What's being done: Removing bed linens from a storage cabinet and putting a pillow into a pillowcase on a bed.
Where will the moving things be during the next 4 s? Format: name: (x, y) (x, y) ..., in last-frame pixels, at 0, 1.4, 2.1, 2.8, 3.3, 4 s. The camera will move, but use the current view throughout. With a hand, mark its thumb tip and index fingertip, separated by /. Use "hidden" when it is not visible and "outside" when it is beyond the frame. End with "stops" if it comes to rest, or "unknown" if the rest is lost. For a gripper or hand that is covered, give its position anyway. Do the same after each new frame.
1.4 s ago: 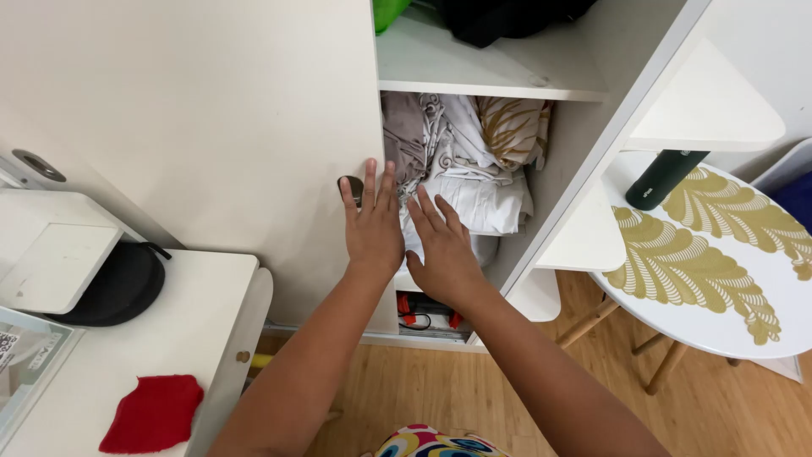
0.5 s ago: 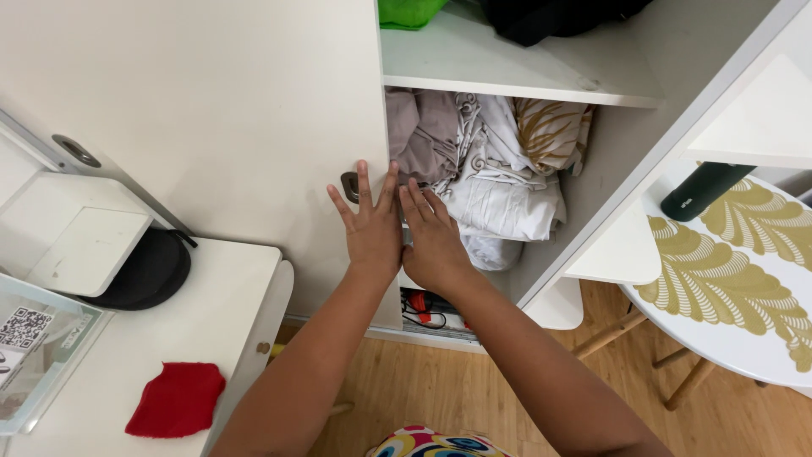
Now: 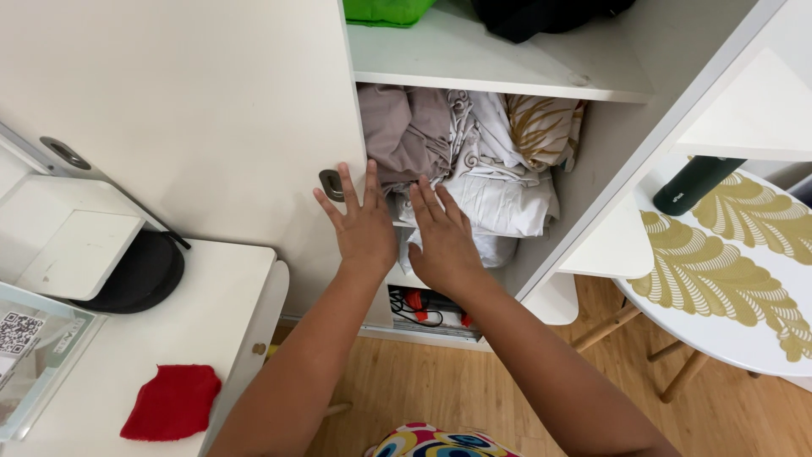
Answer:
white sliding cabinet door: (203, 133) (197, 92) stops
left hand: (379, 228)/(372, 186) (404, 252)/(388, 186) (429, 222)/(422, 162) (437, 204)/(411, 141) (432, 189)/(403, 124) (416, 168)/(391, 106)
right hand: (414, 250)/(416, 186) (413, 271)/(438, 206) (450, 234)/(465, 171) (456, 222)/(471, 161) (446, 203)/(473, 146) (418, 161)/(464, 117)

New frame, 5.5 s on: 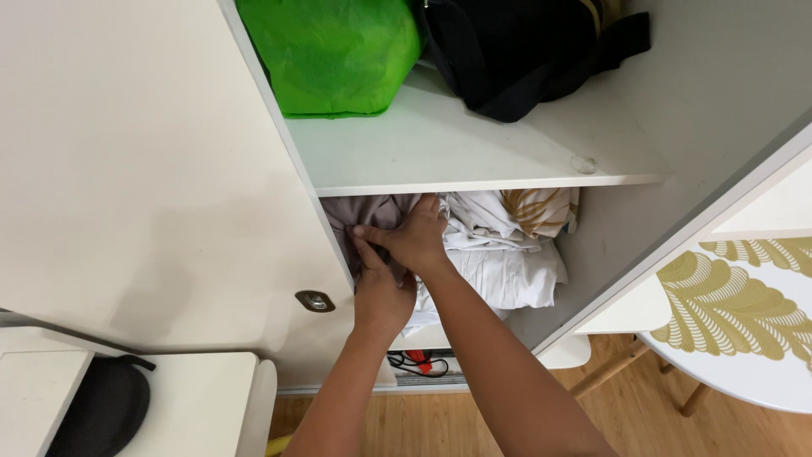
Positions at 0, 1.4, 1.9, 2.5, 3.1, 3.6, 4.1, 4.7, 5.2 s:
bundle of mauve and swirl-patterned sheets: (384, 226) (429, 250) (424, 258) (410, 268) (433, 317) (485, 377) (609, 431) outside outside
left hand: (410, 273)/(349, 233) (426, 276)/(377, 218) (443, 275)/(393, 234) (409, 278)/(357, 246) (374, 301)/(397, 286) (423, 319)/(436, 293) (497, 368)/(550, 305) outside outside
right hand: (358, 233)/(431, 184) (475, 242)/(480, 233) (464, 272)/(496, 238) (452, 263)/(455, 246) (503, 362)/(522, 295) (535, 429)/(532, 377) outside/(655, 425) outside outside

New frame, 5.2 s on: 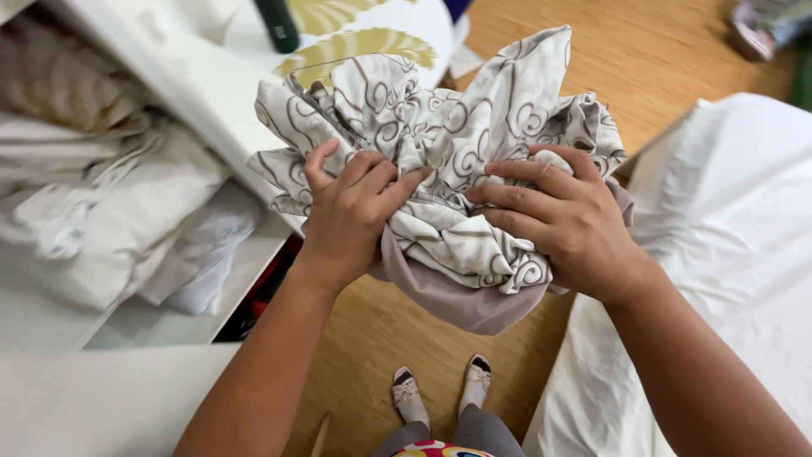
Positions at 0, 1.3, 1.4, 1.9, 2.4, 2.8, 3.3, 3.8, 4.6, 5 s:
bundle of mauve and swirl-patterned sheets: (444, 178) (716, 344) (731, 366) outside outside outside outside outside stops
left hand: (403, 206)/(425, 172) (718, 310)/(772, 336) (733, 329)/(801, 361) outside outside outside outside outside outside outside
right hand: (517, 231)/(490, 218) outside outside outside outside outside outside outside outside outside

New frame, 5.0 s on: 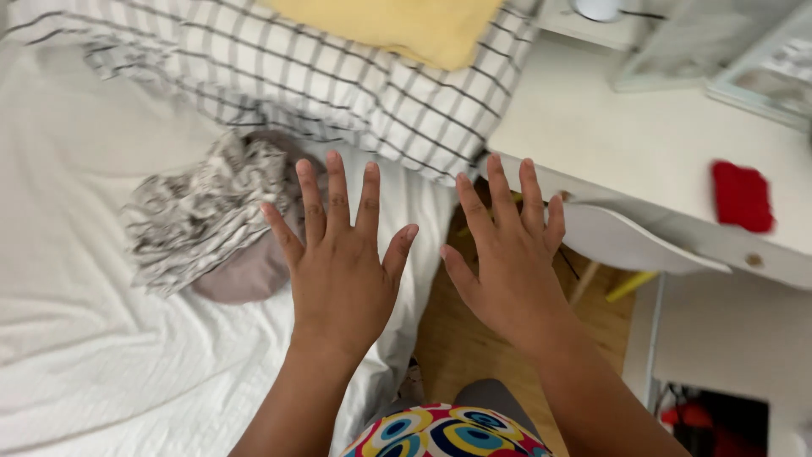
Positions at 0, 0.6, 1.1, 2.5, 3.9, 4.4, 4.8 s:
left hand: (412, 228)/(368, 166) outside outside outside outside outside outside
right hand: (446, 253)/(463, 182) outside outside outside outside outside outside

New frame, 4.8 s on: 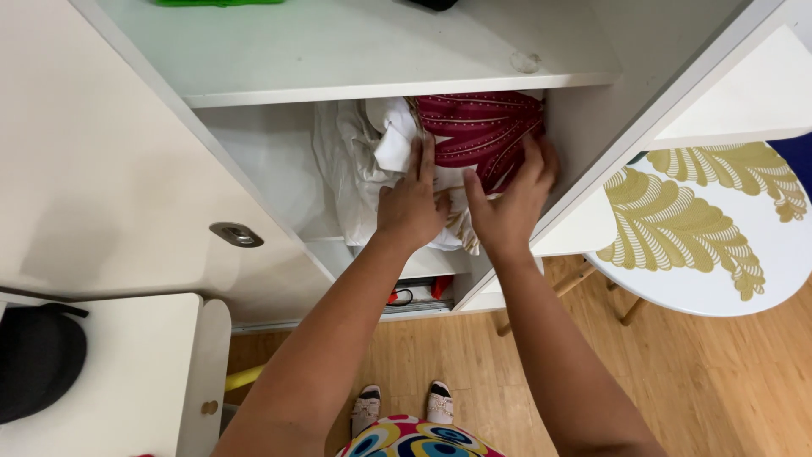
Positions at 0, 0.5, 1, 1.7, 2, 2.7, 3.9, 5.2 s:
gold, maroon and teal leaf-print linen: (480, 152) (473, 151) (472, 160) (463, 169) (447, 170) (418, 195) (422, 204) (413, 212)
left hand: (443, 205)/(424, 134) (436, 198)/(416, 146) (444, 168)/(432, 139) (406, 177)/(405, 150) (389, 183)/(370, 120) (370, 177)/(335, 120) (386, 211)/(399, 138) (324, 196)/(314, 158)
right hand: (477, 174)/(526, 140) (481, 172)/(517, 136) (460, 229)/(473, 194) (457, 218)/(460, 199) (465, 200)/(464, 184) (497, 201)/(492, 171) (445, 182)/(431, 112) (479, 191)/(482, 154)

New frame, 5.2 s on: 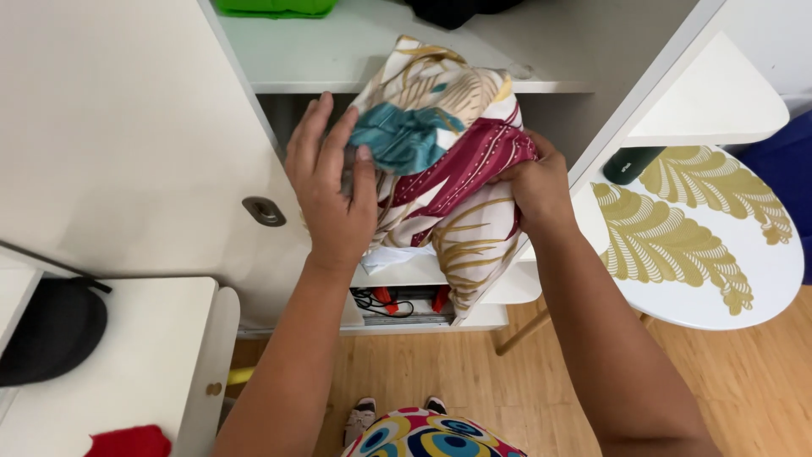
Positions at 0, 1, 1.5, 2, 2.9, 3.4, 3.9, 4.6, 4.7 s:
gold, maroon and teal leaf-print linen: (438, 171) (396, 218) (380, 254) (390, 291) (519, 352) (598, 376) outside hidden hidden
left hand: (361, 149)/(357, 112) (303, 202)/(271, 166) (331, 214)/(298, 179) (368, 350)/(364, 234) (478, 342)/(490, 309) (555, 343)/(569, 322) outside unknown
right hand: (498, 166)/(503, 133) (427, 223)/(453, 185) (405, 254)/(396, 212) (402, 314)/(412, 263) (527, 397)/(568, 356) (580, 428)/(676, 409) outside unknown

